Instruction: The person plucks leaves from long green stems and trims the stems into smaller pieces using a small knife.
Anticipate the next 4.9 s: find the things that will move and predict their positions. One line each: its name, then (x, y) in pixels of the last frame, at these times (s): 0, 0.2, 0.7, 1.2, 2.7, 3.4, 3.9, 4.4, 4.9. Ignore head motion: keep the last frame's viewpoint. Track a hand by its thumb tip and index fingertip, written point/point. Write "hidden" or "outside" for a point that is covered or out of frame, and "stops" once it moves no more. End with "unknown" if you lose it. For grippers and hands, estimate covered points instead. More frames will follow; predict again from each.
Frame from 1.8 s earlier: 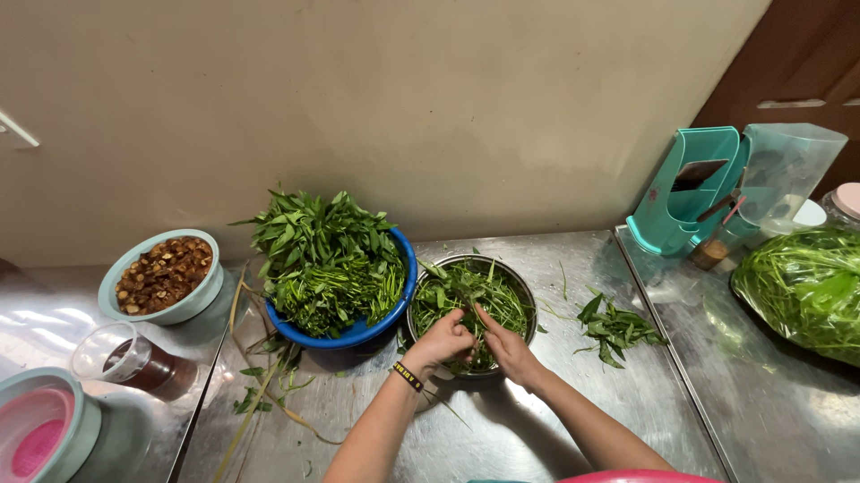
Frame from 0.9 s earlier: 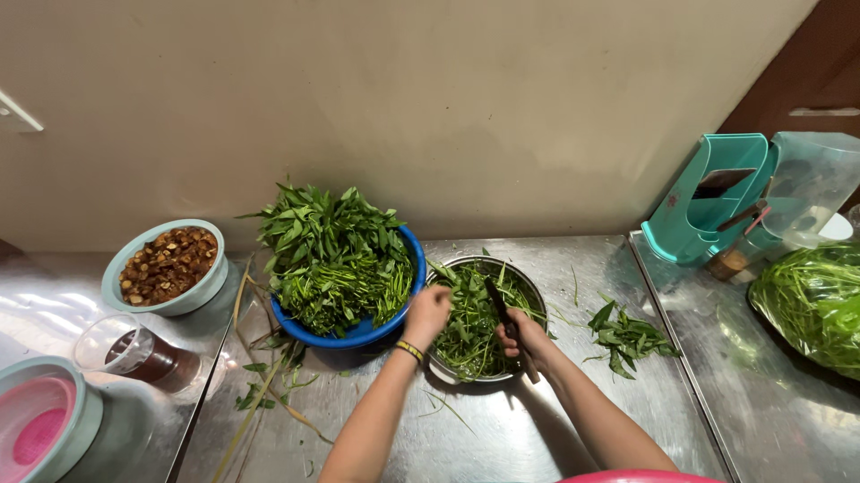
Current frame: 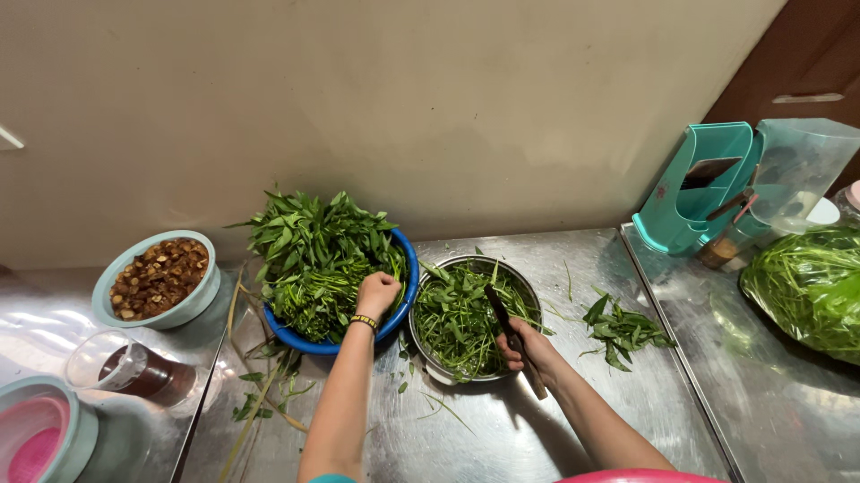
small dark-bladed knife: (513, 338) (514, 339) (518, 344) (520, 329) (470, 338) (492, 349) (513, 335) (502, 363) (477, 350)
leafy green stem: (398, 275) (406, 276) (445, 289) (452, 299) (480, 338) (476, 325) hidden hidden hidden
leafy green stem: hidden hidden hidden hidden hidden hidden (461, 320) (464, 306) (469, 301)
left hand: (397, 285)/(394, 286) (406, 275)/(406, 275) (459, 312)/(457, 313) (468, 320)/(472, 312) (474, 339)/(481, 330) (474, 365)/(467, 318) (464, 346)/(461, 346) (467, 320)/(467, 316) (467, 316)/(469, 319)
right hand: (513, 321)/(505, 327) (514, 321)/(509, 330) (517, 323)/(508, 340) (524, 317)/(528, 346) (494, 366)/(481, 329) (490, 336)/(479, 310) (514, 317)/(498, 320) (496, 358)/(487, 327) (492, 375)/(479, 335)

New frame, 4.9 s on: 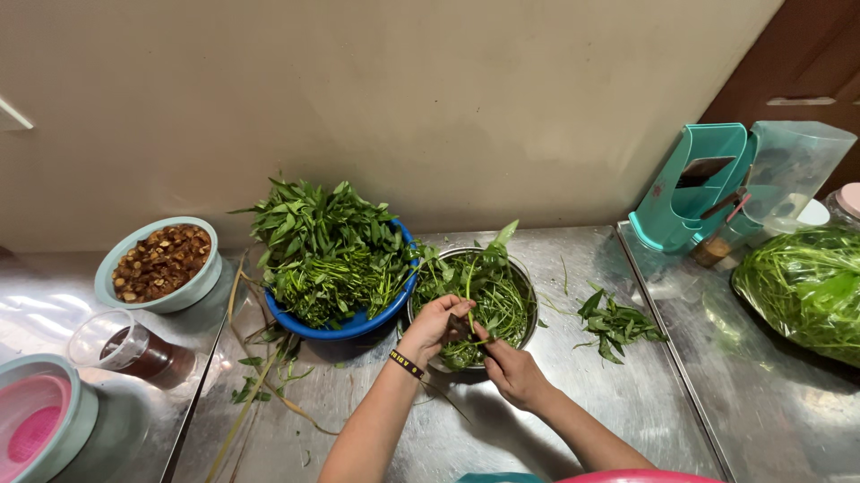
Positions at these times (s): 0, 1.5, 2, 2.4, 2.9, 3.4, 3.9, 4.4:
small dark-bladed knife: (476, 337) (491, 326) (487, 358) (451, 332) (463, 340) (513, 326) (519, 322) (500, 294)
leafy green stem: (469, 288) (469, 308) (449, 303) (445, 302) (449, 303) (461, 299) (490, 320) (489, 319)
left hand: (467, 304)/(468, 307) (466, 349)/(466, 306) (449, 322)/(451, 317) (448, 330)/(451, 327) (456, 346)/(441, 313) (455, 325)/(450, 294) (489, 346)/(490, 342) (488, 338)/(489, 337)
right hand: (490, 361)/(478, 322) (479, 303)/(476, 315) (480, 346)/(474, 316) (464, 348)/(455, 316) (462, 328)/(451, 304) (482, 310)/(481, 282) (511, 321)/(505, 285) (487, 298)/(486, 273)

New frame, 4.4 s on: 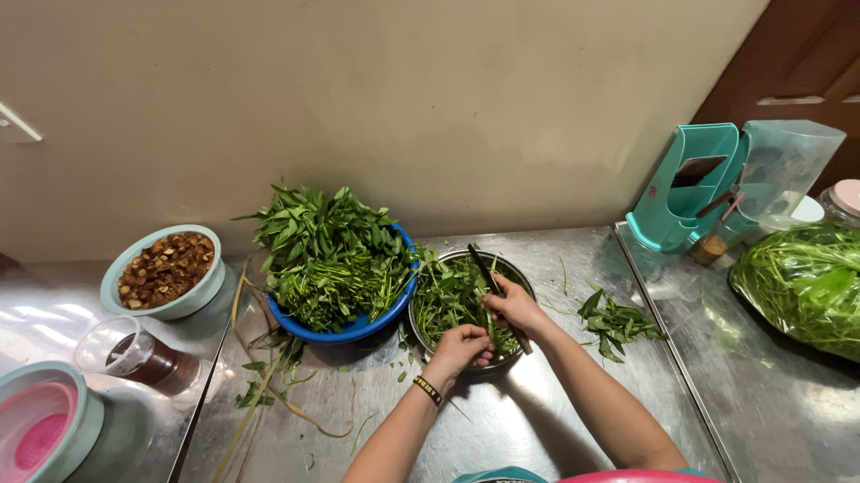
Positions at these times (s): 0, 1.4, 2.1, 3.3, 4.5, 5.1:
small dark-bladed knife: (497, 295) (487, 329) (521, 322) (472, 322) (476, 322) (486, 331)
leafy green stem: hidden hidden (393, 286) (470, 289) (467, 312) (448, 307)
left hand: (486, 339)/(487, 337) (474, 355)/(471, 309) (381, 301)/(386, 300) (466, 292)/(472, 294) (466, 350)/(457, 309) (455, 333)/(455, 328)
right hand: (485, 299)/(483, 275) (486, 314)/(475, 297) (507, 292)/(506, 272) (492, 354)/(482, 314) (475, 323)/(465, 294) (483, 315)/(475, 297)

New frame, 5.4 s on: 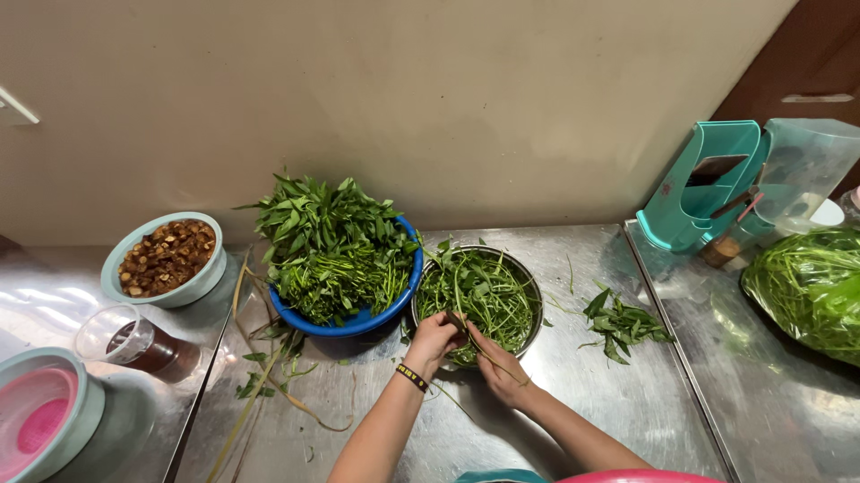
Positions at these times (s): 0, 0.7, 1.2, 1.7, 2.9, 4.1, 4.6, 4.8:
small dark-bladed knife: (464, 329) (479, 337) (494, 311) (520, 321) (481, 323) (492, 325) (465, 322) (475, 328)
leafy green stem: (461, 314) (468, 313) (478, 308) hidden hidden hidden hidden hidden
leafy green stem: hidden hidden hidden hidden (480, 313) (461, 296) (463, 300) (464, 303)
left hand: (460, 321)/(463, 319) (469, 346)/(462, 309) (469, 341)/(472, 311) (448, 302)/(445, 303) (470, 308)/(476, 307) (463, 320)/(465, 314) (462, 318)/(467, 313) (467, 325)/(466, 307)
right hand: (481, 357)/(471, 323) (475, 319)/(465, 308) (488, 288)/(483, 281) (509, 296)/(502, 305) (495, 345)/(485, 311) (491, 313)/(485, 302) (480, 343)/(470, 308) (480, 329)/(470, 300)

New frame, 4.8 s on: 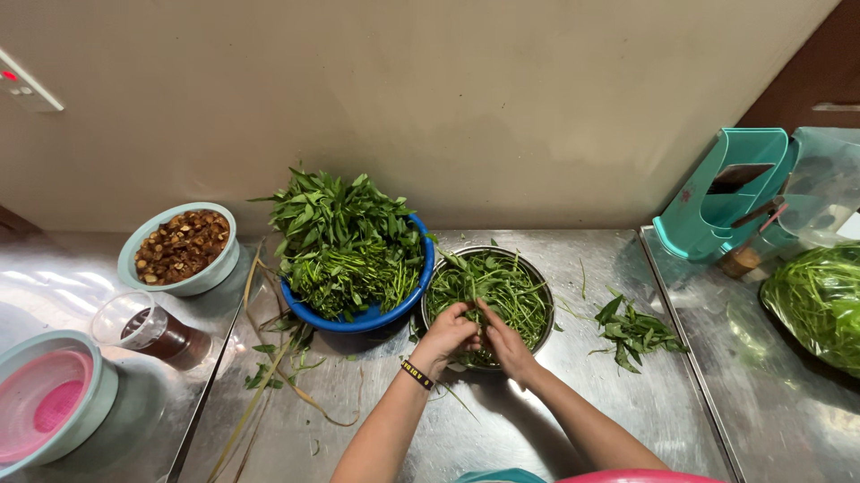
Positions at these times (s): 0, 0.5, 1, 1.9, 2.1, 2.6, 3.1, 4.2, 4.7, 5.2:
small dark-bladed knife: (485, 329) (504, 314) (529, 322) (526, 341) (531, 336) (529, 351) (518, 360) (489, 323) (503, 320) (522, 331)
leafy green stem: hidden hidden (407, 270) (472, 306) (466, 301) (475, 300) (488, 305) (490, 311) (493, 308) hidden
left hand: (477, 325)/(477, 308) (460, 306)/(463, 292) (403, 285)/(405, 284) (490, 335)/(489, 333) (466, 315)/(464, 315) (478, 324)/(468, 321) (480, 324)/(480, 325) (492, 335)/(492, 326) (489, 331)/(491, 309) (407, 291)/(399, 288)
right hand: (490, 330)/(480, 300) (498, 298)/(492, 306) (532, 307)/(521, 305) (532, 328)/(510, 325) (531, 316)/(521, 335) (530, 336)/(521, 315) (516, 351)/(503, 326) (501, 346)/(499, 313) (505, 308)/(495, 297) (524, 315)/(512, 315)

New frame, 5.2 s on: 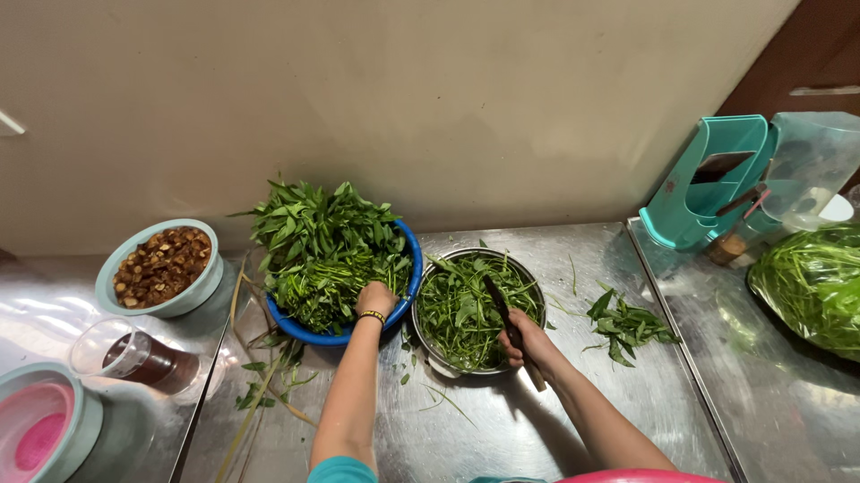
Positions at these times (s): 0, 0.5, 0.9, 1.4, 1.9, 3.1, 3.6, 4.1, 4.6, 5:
small dark-bladed knife: (512, 331) (516, 350) (485, 341) (471, 334) (468, 337) (462, 342) (481, 347) (509, 322) (527, 331) (498, 305)
leafy green stem: (391, 279) (455, 277) (481, 295) (473, 305) (459, 316) (459, 304) (469, 320) (474, 294) (503, 328) (470, 313)
left hand: (396, 297)/(388, 295) (452, 293)/(459, 291) (476, 304)/(484, 304) (468, 325)/(479, 320) (465, 351)/(466, 326) (455, 335)/(457, 327) (470, 353)/(461, 316) (464, 328)/(462, 302) (491, 341)/(494, 341) (476, 337)/(478, 337)
right hand: (513, 315)/(501, 315) (515, 340)/(503, 306) (503, 372)/(490, 331) (493, 364)/(482, 325) (477, 349)/(466, 317) (480, 370)/(469, 332) (482, 336)/(472, 309) (488, 311)/(488, 293) (505, 321)/(499, 296) (489, 309)/(487, 285)

